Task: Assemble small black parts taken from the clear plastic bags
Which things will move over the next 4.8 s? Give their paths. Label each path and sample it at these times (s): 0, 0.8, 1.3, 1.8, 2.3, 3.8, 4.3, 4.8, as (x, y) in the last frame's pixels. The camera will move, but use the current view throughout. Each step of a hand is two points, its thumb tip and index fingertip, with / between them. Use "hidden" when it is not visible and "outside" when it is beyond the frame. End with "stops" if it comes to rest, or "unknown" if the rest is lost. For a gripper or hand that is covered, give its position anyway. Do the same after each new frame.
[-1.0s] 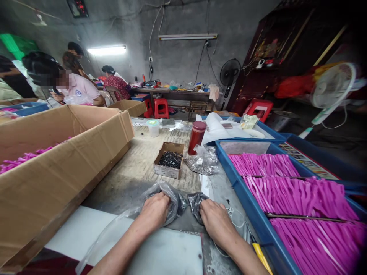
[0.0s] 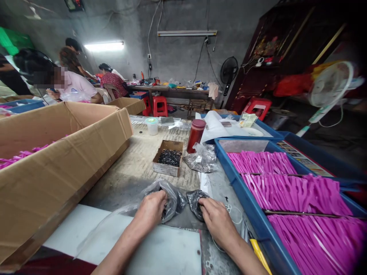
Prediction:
small black part: hidden (174, 208) (186, 217) (196, 224) (197, 225) (196, 231) stops
left hand: (164, 200)/(167, 207) (176, 208)/(175, 206) (189, 219)/(185, 222) (198, 222)/(196, 227) (198, 224)/(197, 230) (197, 233)/(197, 243) stops
right hand: (204, 206)/(197, 205) (209, 212)/(198, 207) (206, 218)/(200, 211) (200, 227)/(200, 223) (200, 228)/(201, 224) (199, 236)/(200, 230) (199, 233)/(200, 224) (200, 233)/(201, 224)

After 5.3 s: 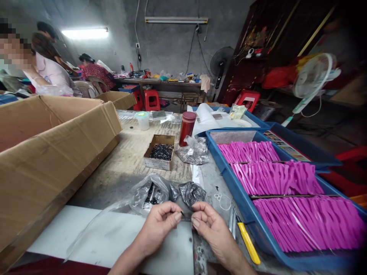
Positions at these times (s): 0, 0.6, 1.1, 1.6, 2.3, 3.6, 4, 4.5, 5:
small black part: (183, 214) (157, 146) hidden hidden hidden hidden hidden hidden hidden
small black part: hidden hidden hidden hidden hidden (166, 203) (167, 208) (172, 214) (179, 217)
left hand: (183, 213)/(181, 219) (157, 150)/(159, 147) (154, 198)/(160, 201) (155, 196)/(159, 203) (153, 198)/(161, 200) (162, 206)/(168, 201) (164, 210)/(168, 214) (170, 215)/(172, 222) (177, 220)/(178, 226)
right hand: (194, 218)/(193, 211) (198, 213)/(197, 211) (199, 211)/(197, 209) (197, 212)/(195, 213) (198, 198)/(192, 201) (196, 199)/(193, 203) (197, 199)/(192, 202) (197, 196)/(193, 200) (198, 193)/(194, 192)

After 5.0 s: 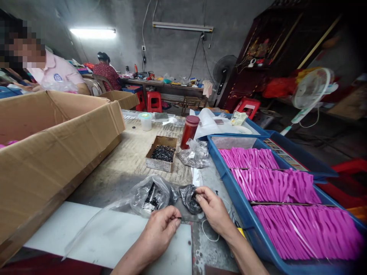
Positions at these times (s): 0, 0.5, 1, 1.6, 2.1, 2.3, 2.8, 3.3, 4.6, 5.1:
small black part: (179, 218) (184, 219) (186, 218) (188, 220) (188, 222) (188, 224) (188, 228) stops
left hand: (177, 222)/(178, 228) (182, 222)/(183, 227) (182, 222)/(183, 227) (182, 222)/(185, 229) (183, 224)/(187, 232) (184, 226)/(187, 234) (185, 229)/(187, 238) stops
right hand: (199, 196)/(195, 194) (197, 208)/(193, 202) (196, 208)/(191, 206) (194, 221)/(190, 220) (192, 226)/(189, 225) (192, 227)/(189, 227) (191, 228)/(189, 229) (189, 230)/(190, 229) (188, 228)/(191, 227) (187, 226)/(190, 225)

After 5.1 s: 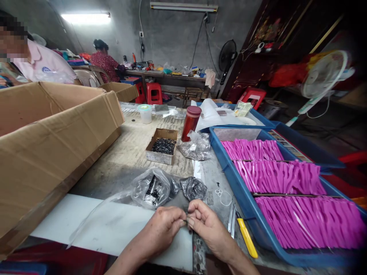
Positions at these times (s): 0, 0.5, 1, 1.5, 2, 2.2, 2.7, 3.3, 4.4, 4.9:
small black part: (186, 219) (163, 153) hidden hidden hidden hidden hidden hidden hidden hidden
small black part: hidden hidden hidden hidden hidden hidden (159, 188) (161, 191) (188, 201) (186, 202)
left hand: (184, 220)/(186, 230) (163, 156)/(163, 159) (154, 171)/(158, 178) (159, 186)/(162, 188) (159, 185)/(162, 192) (157, 186)/(161, 191) (157, 191)/(162, 187) (159, 191)/(163, 194) (186, 203)/(189, 207) (183, 205)/(187, 211)
right hand: (187, 217)/(190, 216) (201, 196)/(198, 196) (195, 193)/(191, 196) (194, 192)/(191, 196) (195, 191)/(192, 197) (195, 191)/(192, 197) (195, 192)/(189, 195) (198, 194)/(190, 196) (189, 201)/(190, 201) (189, 201)/(189, 203)

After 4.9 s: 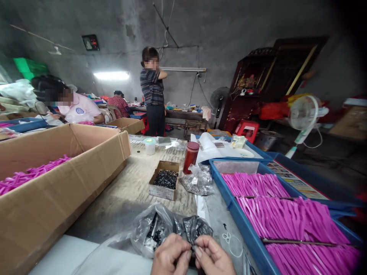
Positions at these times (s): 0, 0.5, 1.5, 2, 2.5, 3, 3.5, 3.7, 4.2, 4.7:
small black part: (192, 248) (191, 254) (197, 255) (198, 258) (199, 258) (200, 259) (201, 261) stops
left hand: (188, 252)/(193, 261) (183, 257)/(189, 268) (195, 257)/(197, 267) (198, 261)/outside (195, 263)/outside (194, 265)/outside (195, 267)/outside stops
right hand: (194, 247)/(194, 251) (193, 252)/(193, 258) (204, 254)/(201, 263) (204, 255)/(202, 265) (205, 256)/(203, 264) (205, 258)/(204, 265) (207, 260)/(207, 270) (207, 260)/(206, 269) (207, 261)/(208, 271) (204, 265)/(204, 274)

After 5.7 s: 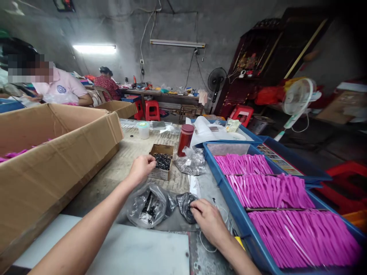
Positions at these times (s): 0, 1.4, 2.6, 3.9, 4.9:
small black part: hidden hidden (161, 211) (186, 229) (188, 231)
left hand: (155, 162)/(158, 165) (152, 206)/(154, 214) (163, 212)/(162, 213) (184, 230)/(187, 230) (187, 235)/(187, 240)
right hand: (194, 208)/(188, 210) (193, 209)/(190, 215) (194, 217)/(193, 221) (190, 224)/(190, 234) (193, 226)/(191, 233)

